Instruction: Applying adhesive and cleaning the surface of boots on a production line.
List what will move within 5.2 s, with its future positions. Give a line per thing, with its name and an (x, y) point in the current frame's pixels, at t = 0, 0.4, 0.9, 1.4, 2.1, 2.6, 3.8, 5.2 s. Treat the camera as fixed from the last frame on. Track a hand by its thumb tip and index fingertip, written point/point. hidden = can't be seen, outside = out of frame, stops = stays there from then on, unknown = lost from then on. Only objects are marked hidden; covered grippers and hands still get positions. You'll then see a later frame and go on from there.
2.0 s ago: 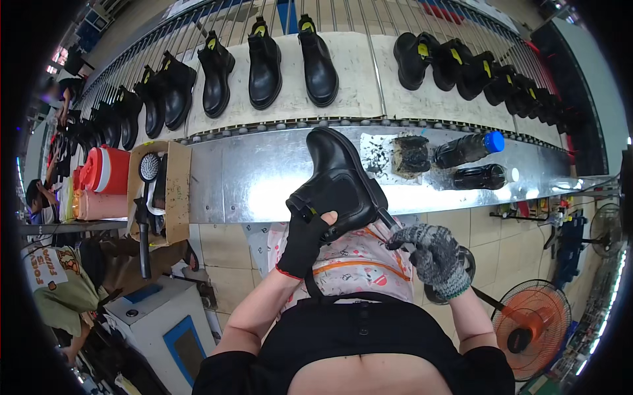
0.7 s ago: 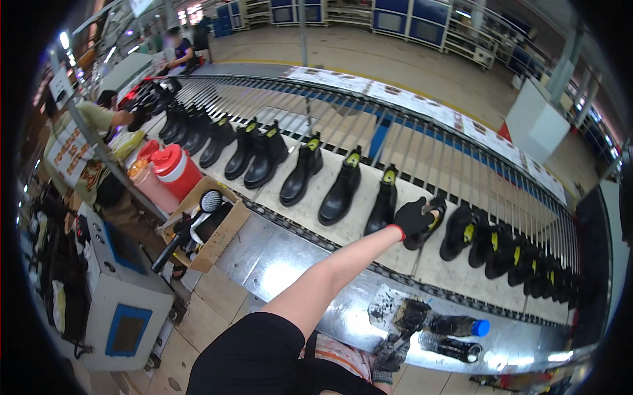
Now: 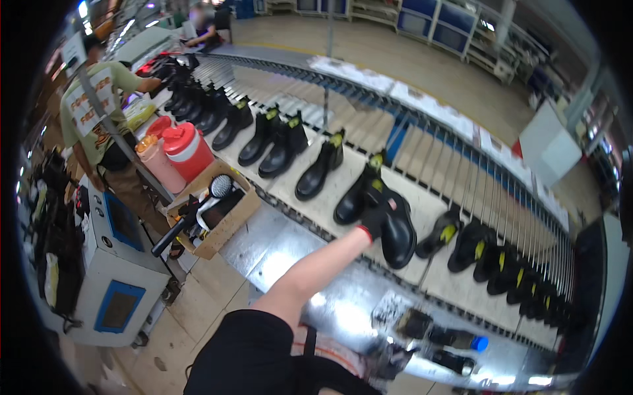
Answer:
black ankle boot: (393, 225) (338, 204) (320, 208) (324, 274) (337, 274) (333, 274) (339, 296) (315, 256)
adhesive syringe applicator: hidden (410, 232) (384, 231) (406, 349) (400, 349) (395, 355) (385, 316) (347, 301)
left hand: (398, 204)/(392, 198) (308, 189)/(316, 190) (286, 202)/(289, 200) (326, 266)/(315, 254) (324, 216)/(341, 229) (309, 222)/(329, 253) (296, 278)/(322, 298) (273, 196)/(300, 228)
right hand: (389, 344)/(403, 340) (389, 236)/(393, 231) (364, 243)/(371, 237) (404, 351)/(418, 341) (407, 343)/(391, 339) (397, 358)/(412, 349) (363, 359)/(382, 334) (350, 324)/(346, 316)

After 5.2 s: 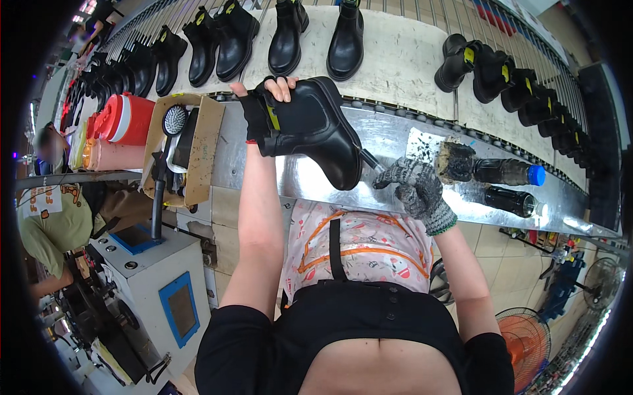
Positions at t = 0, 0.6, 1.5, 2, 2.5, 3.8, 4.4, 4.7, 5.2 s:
black ankle boot: (312, 128) (321, 129) (342, 140) (356, 156) (355, 163) (420, 48) (431, 52) stops
black ankle boot: (346, 41) (346, 41) (346, 41) (346, 41) (346, 41) (346, 41) (357, 42) (341, 92) (333, 143)
adhesive syringe applicator: (374, 163) (385, 178) (412, 165) (403, 164) (401, 195) (443, 192) (443, 195) (445, 192) (452, 191)
left hand: (227, 87)/(275, 103) (234, 70)/(280, 85) (329, 130)/(287, 113) (347, 181)/(311, 153) (350, 206)/(339, 183) (431, 60)/(414, 44) (368, 41)/(344, 33) (355, 90)/(325, 78) (327, 88)/(328, 80)
right hand: (389, 191)/(380, 183) (394, 186)/(384, 187) (416, 169)/(414, 166) (408, 172)/(398, 170) (410, 204)/(402, 196) (446, 200)/(438, 193) (435, 203)/(442, 190) (435, 201)/(446, 186) (443, 202)/(456, 189)

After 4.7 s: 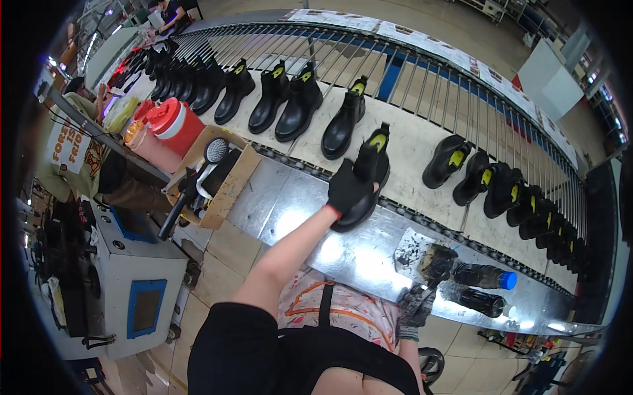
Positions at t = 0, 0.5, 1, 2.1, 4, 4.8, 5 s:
black ankle boot: (364, 181) (339, 225) (345, 234) (366, 257) (342, 208) (356, 235) (359, 243)
adhesive syringe applicator: (428, 288) (434, 288) (427, 285) (406, 266) (379, 267) (404, 259) (401, 258)
left hand: (375, 184)/(355, 166) (353, 177)/(356, 169) (317, 185)/(346, 216) (313, 239)/(343, 256) (312, 153)/(322, 155) (348, 232)/(318, 202) (344, 251)/(319, 215)
right hand: (417, 295)/(431, 284) (424, 296)/(438, 287) (421, 300)/(439, 289) (387, 319)/(404, 283) (412, 272)/(384, 270) (406, 268)/(406, 264) (404, 266)/(397, 263)

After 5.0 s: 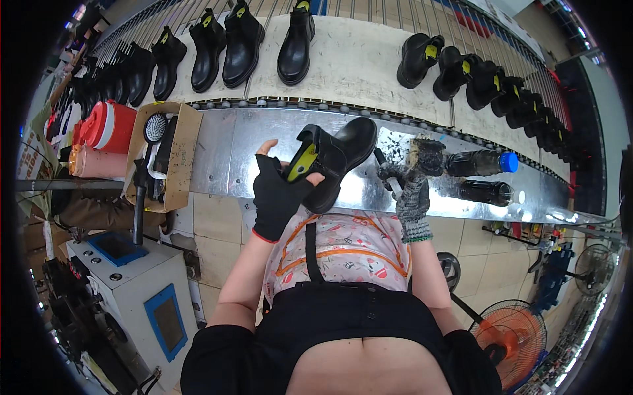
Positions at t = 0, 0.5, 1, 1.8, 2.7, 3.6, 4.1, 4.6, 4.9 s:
black ankle boot: (331, 160) (331, 165) (339, 162) (366, 62) (379, 52) stops
black ankle boot: (296, 45) (296, 45) (296, 45) (296, 45) (301, 53) (301, 149) (298, 151) (324, 152) (324, 154)
adhesive syringe applicator: (386, 166) (372, 188) (389, 208) (420, 193) (417, 193) (419, 194) (431, 192) (404, 151) (382, 154)
left hand: (318, 175)/(276, 145) (321, 202)/(302, 174) (340, 202)/(325, 173) (361, 78)/(353, 64) (311, 70)/(289, 57) (308, 78)/(324, 92) (274, 103)/(286, 133) (298, 117)/(305, 152) (299, 124)/(305, 157)
right hand: (391, 173)/(382, 172) (380, 193)/(371, 190) (407, 221)/(396, 223) (411, 199)/(419, 186) (405, 200)/(413, 187) (421, 192)/(420, 182) (420, 208)/(435, 191) (408, 191)/(407, 171) (380, 209)/(383, 174)

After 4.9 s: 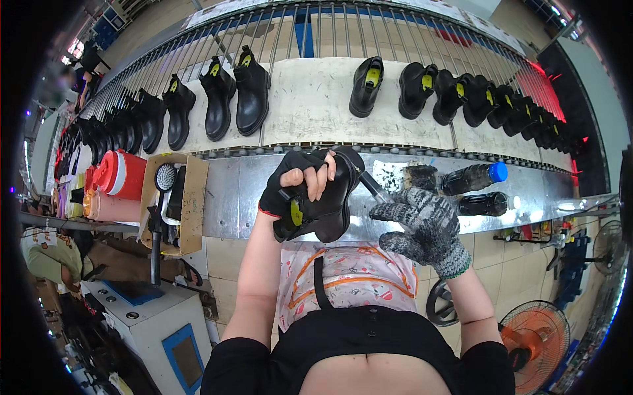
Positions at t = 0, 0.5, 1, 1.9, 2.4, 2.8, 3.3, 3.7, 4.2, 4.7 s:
black ankle boot: (322, 196) (316, 192) (292, 182) (310, 173) (311, 176) (313, 190) (323, 204) (336, 213) (344, 214) (351, 208)
adhesive syringe applicator: (376, 189) (366, 184) (337, 196) (367, 218) (383, 213) (388, 208) (388, 209) (387, 217) (386, 240) (403, 248)
left hand: (296, 171)/(306, 200) (292, 166)/(304, 192) (241, 140)/(262, 169) (263, 124)/(285, 124) (273, 137)/(271, 135) (296, 175)/(257, 162) (318, 207)/(278, 200) (326, 234)/(293, 205) (340, 249)/(330, 223) (345, 230)/(347, 218)
right hand: (380, 240)/(380, 207) (375, 235)/(374, 203) (350, 224)/(341, 216) (391, 209)/(372, 215) (390, 219)/(388, 214) (393, 215)/(391, 210) (394, 214)/(390, 211) (395, 226)/(388, 221) (395, 250)/(390, 251) (415, 271)/(407, 273)

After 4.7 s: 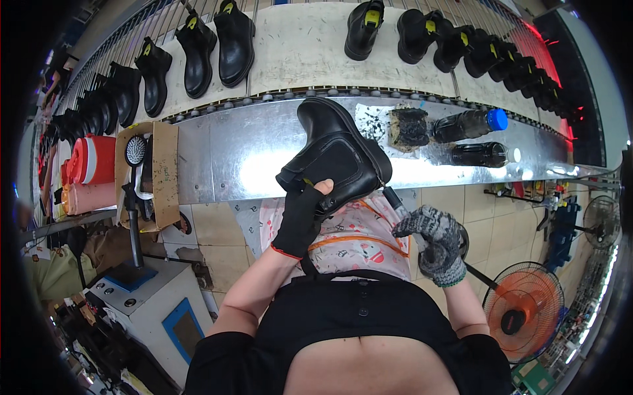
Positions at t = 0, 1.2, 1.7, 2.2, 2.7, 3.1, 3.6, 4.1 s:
black ankle boot: (334, 158) (320, 30) stops
black ankle boot: (235, 44) (244, 38) (242, 81) (275, 145) (284, 141) (289, 148) (294, 150) (288, 145)
adhesive syringe applicator: (397, 203) (405, 173) (403, 169) (407, 179) (418, 172) (384, 145) (358, 141) (351, 137)
left hand: (329, 183)/(331, 169) (256, 21)/(227, 19) (245, 72)/(228, 61) (249, 127)/(243, 115) (230, 77)/(274, 99) (198, 157)/(273, 155) (208, 160)/(281, 159) (197, 144)/(274, 147)
right hand: (411, 230)/(402, 232) (395, 181)/(398, 173) (394, 176)/(395, 170) (401, 185)/(412, 172) (423, 173)/(421, 162) (396, 185)/(391, 169) (368, 214)/(364, 164) (362, 200)/(357, 165)

